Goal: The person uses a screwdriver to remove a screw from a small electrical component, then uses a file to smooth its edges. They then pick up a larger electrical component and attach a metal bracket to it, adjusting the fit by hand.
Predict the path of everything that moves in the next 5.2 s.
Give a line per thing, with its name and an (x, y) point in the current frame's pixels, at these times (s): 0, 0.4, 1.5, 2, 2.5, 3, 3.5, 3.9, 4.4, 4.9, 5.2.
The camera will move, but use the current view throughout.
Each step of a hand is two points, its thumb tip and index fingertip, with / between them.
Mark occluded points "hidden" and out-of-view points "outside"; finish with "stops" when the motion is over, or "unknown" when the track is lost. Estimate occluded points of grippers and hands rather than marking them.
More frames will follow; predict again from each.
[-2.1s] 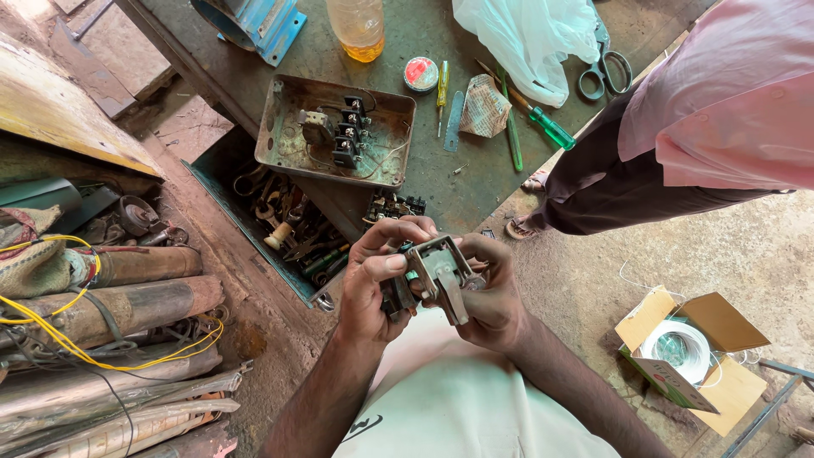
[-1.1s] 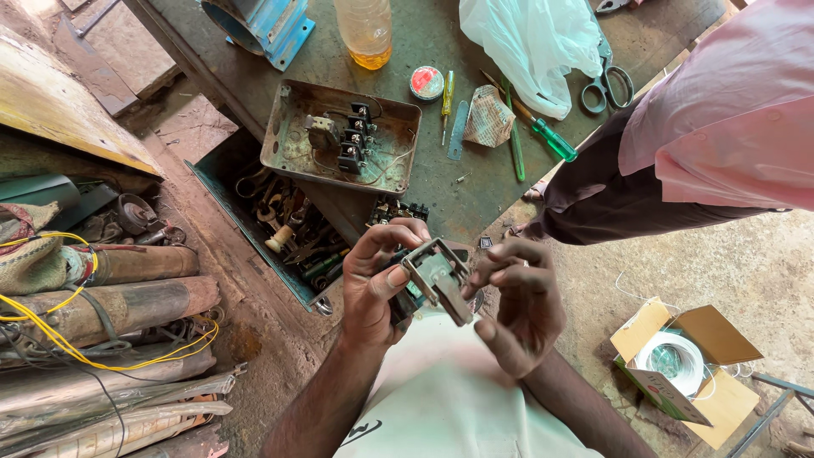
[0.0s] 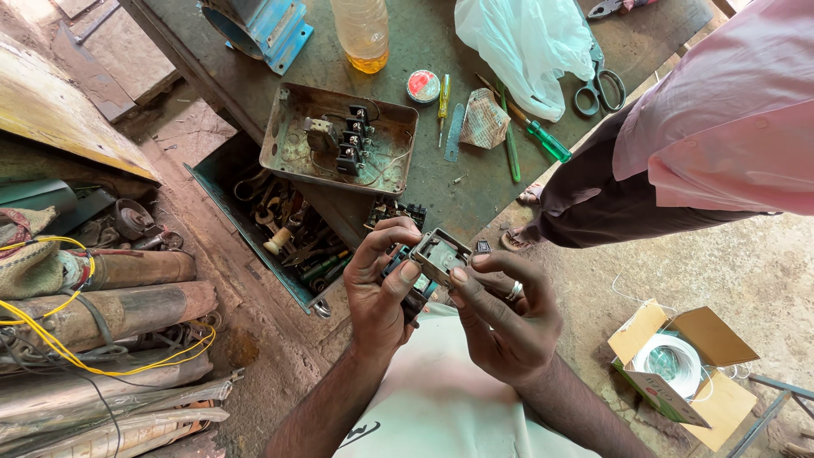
black electrical contactor assembly with metal bracket: (427, 267) (429, 265) (431, 266) (434, 258) (436, 263) (434, 272) (434, 280) (432, 284) (434, 280) (446, 271) (451, 271)
left hand: (413, 268)/(414, 240) (419, 267)/(421, 231) (418, 262)/(427, 225) (424, 257)/(425, 215) (433, 262)/(439, 224) (432, 275)/(437, 230) (419, 278)/(424, 240) (418, 287)/(423, 246) (422, 279)/(428, 238) (439, 275)/(436, 236) (443, 277)/(446, 245)
right hand: (456, 291)/(458, 274) (455, 288)/(452, 271) (460, 290)/(470, 264) (463, 281)/(468, 262) (463, 287)/(468, 264) (459, 292)/(473, 276) (464, 304)/(485, 313) (462, 306)/(479, 310) (465, 302)/(481, 312) (478, 293)/(489, 244) (487, 290)/(494, 245)

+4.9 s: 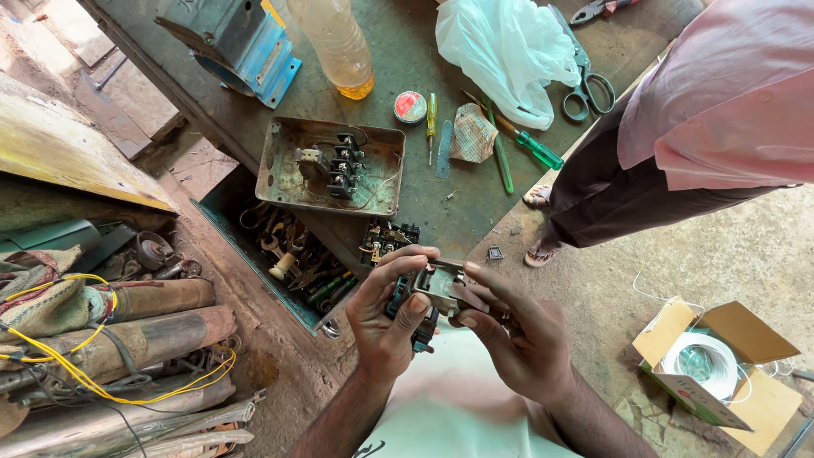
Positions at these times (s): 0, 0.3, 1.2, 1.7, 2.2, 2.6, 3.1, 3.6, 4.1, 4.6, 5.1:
black electrical contactor assembly with metal bracket: (432, 294) (438, 293) (438, 277) (430, 283) (427, 283) (429, 285) stops
left hand: (424, 300)/(421, 259) (429, 300)/(432, 267) (416, 290)/(403, 244) (390, 296)/(379, 258) (398, 299)/(386, 254) (401, 294)/(390, 252) (416, 295)/(404, 255) (412, 303)/(401, 257) (411, 307)/(398, 260) (407, 308)/(394, 261) (415, 315)/(408, 263)
right hand: (468, 314)/(474, 264) (477, 309)/(481, 264) (439, 346)/(455, 250) (448, 353)/(452, 265) (454, 353)/(458, 270) (455, 358)/(455, 267) (453, 357)/(453, 269) (448, 361)/(447, 265) (452, 364)/(451, 289) (448, 367)/(440, 299) (454, 364)/(445, 304)

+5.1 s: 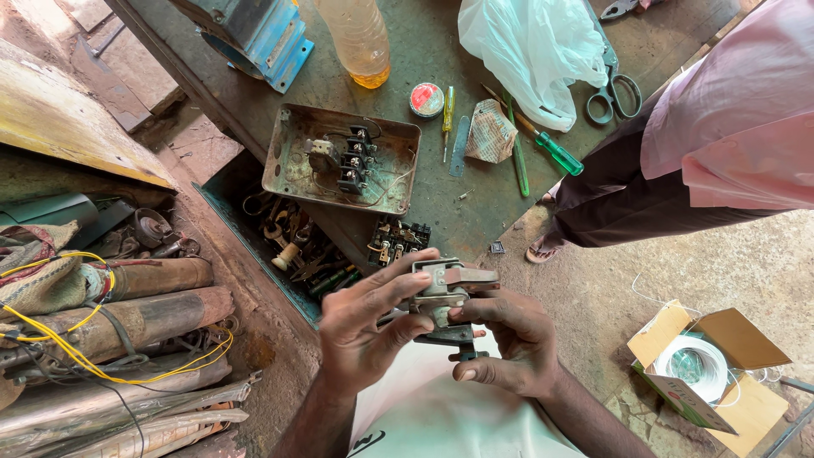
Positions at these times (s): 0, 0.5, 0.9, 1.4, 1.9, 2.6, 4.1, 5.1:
black electrical contactor assembly with metal bracket: (445, 302) (443, 304) (442, 313) (442, 319) (439, 320) (397, 301) (402, 275) (411, 280)
left hand: (428, 331)/(423, 276) (414, 331)/(423, 254) (432, 340)/(441, 268) (430, 351)/(439, 280) (434, 351)/(436, 282) (370, 315)/(386, 263) (398, 292)/(396, 238) (408, 291)/(395, 250)
right hand: (464, 380)/(456, 315) (453, 381)/(454, 315) (445, 387)/(447, 319) (445, 390)/(447, 312) (439, 390)/(442, 311) (405, 373)/(409, 308) (444, 277)/(444, 263) (433, 299)/(425, 285)

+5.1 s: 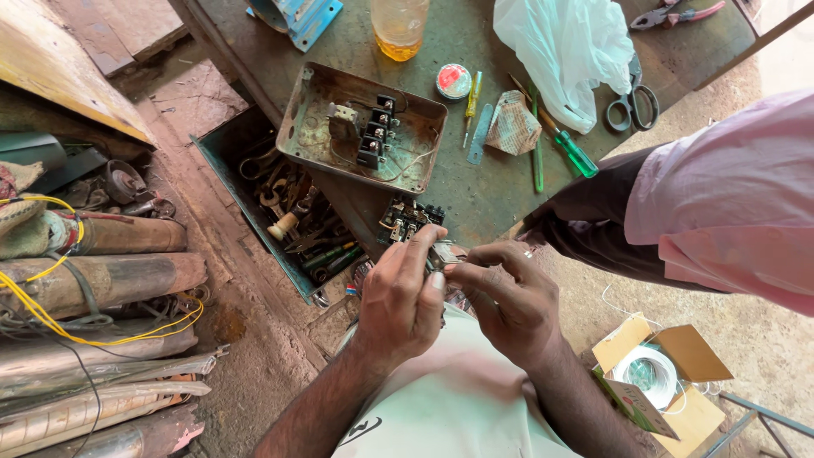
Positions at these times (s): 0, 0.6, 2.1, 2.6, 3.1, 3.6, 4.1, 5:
black electrical contactor assembly with metal bracket: (440, 260) (432, 267) (428, 268) (427, 288) (427, 288) (433, 285) (436, 280) (433, 272)
left hand: (437, 270)/(430, 227) (415, 273)/(420, 225) (415, 280)/(410, 230) (412, 300)/(415, 250) (406, 297)/(416, 244) (412, 292)/(424, 241) (421, 287)/(427, 236) (416, 283)/(415, 230)
right hand: (455, 281)/(452, 266) (460, 284)/(466, 270) (450, 280)/(462, 269) (453, 299)/(464, 283) (451, 306)/(461, 290) (455, 290)/(466, 286) (457, 281)/(466, 281) (453, 289)/(470, 280)

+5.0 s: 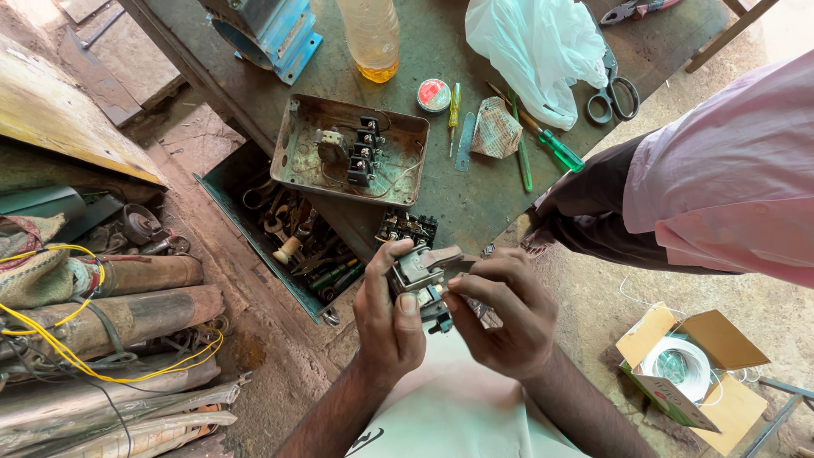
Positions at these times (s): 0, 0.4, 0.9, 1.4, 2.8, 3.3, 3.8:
black electrical contactor assembly with metal bracket: (421, 279) (417, 277) (415, 282) (416, 298) (402, 302) (404, 306) (404, 268)
left hand: (407, 291)/(401, 240) (414, 297)/(394, 249) (397, 300)/(405, 248) (414, 308)/(414, 267) (358, 252)/(431, 243) (361, 256)/(418, 259) (414, 256)/(401, 228)
right hand: (443, 293)/(457, 283) (440, 296)/(448, 282) (431, 303)/(442, 293) (441, 312)/(454, 307) (462, 292)/(465, 256) (468, 296)/(469, 264) (534, 293)/(529, 276)

